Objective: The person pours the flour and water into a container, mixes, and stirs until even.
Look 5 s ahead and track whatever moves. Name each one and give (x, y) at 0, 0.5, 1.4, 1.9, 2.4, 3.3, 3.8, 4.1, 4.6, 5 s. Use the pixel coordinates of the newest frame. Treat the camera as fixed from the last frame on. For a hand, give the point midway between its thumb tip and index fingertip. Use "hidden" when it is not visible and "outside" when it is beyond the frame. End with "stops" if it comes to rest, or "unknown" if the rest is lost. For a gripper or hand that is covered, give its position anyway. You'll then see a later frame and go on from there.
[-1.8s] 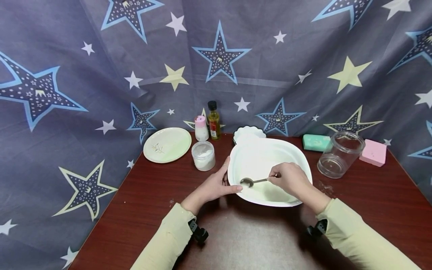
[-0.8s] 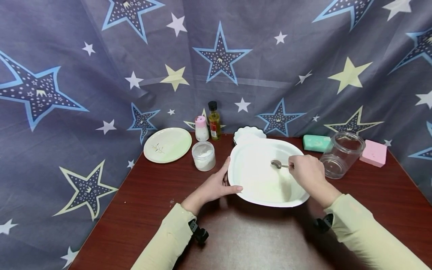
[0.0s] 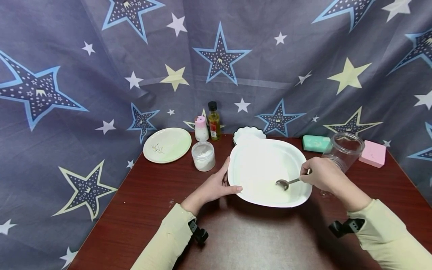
metal spoon: (292, 181) (275, 189) (258, 177) (272, 167) (289, 174) (279, 193) (262, 190) (258, 184) (260, 173) (273, 165)
right hand: (296, 179) (282, 184) (266, 177) (277, 170) (294, 175) (288, 189) (273, 187) (268, 182) (267, 174) (278, 167)

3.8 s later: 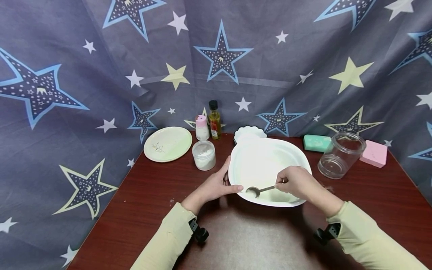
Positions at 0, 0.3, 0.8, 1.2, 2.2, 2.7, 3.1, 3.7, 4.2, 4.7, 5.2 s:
metal spoon: (263, 189) (259, 183) (260, 173) (274, 164) (296, 180) (284, 191) (269, 188) (260, 170) (276, 163) (291, 169) (293, 179)
right hand: (273, 186) (269, 182) (268, 174) (279, 166) (300, 177) (292, 185) (278, 183) (266, 170) (281, 165) (295, 169) (295, 176)

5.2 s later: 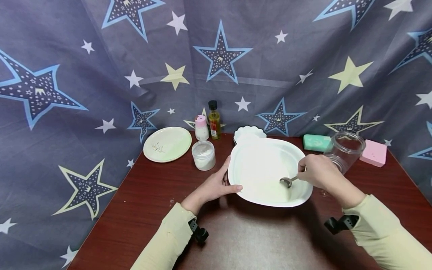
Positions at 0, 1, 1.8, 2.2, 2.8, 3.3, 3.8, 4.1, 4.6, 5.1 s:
metal spoon: (293, 179) (261, 184) (279, 167) (291, 169) (296, 184) (279, 192) (261, 184) (259, 178) (268, 169) (283, 167)
right hand: (295, 176) (269, 181) (285, 168) (296, 169) (300, 179) (287, 186) (270, 181) (267, 177) (273, 171) (290, 170)

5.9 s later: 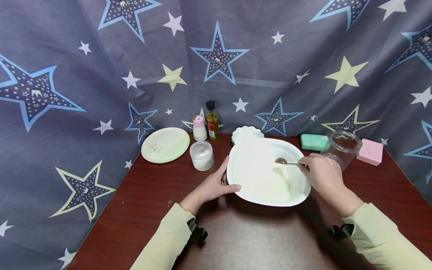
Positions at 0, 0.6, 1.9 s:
metal spoon: (290, 164) (298, 159) (335, 190)
right hand: (294, 165) (306, 163) (340, 200)

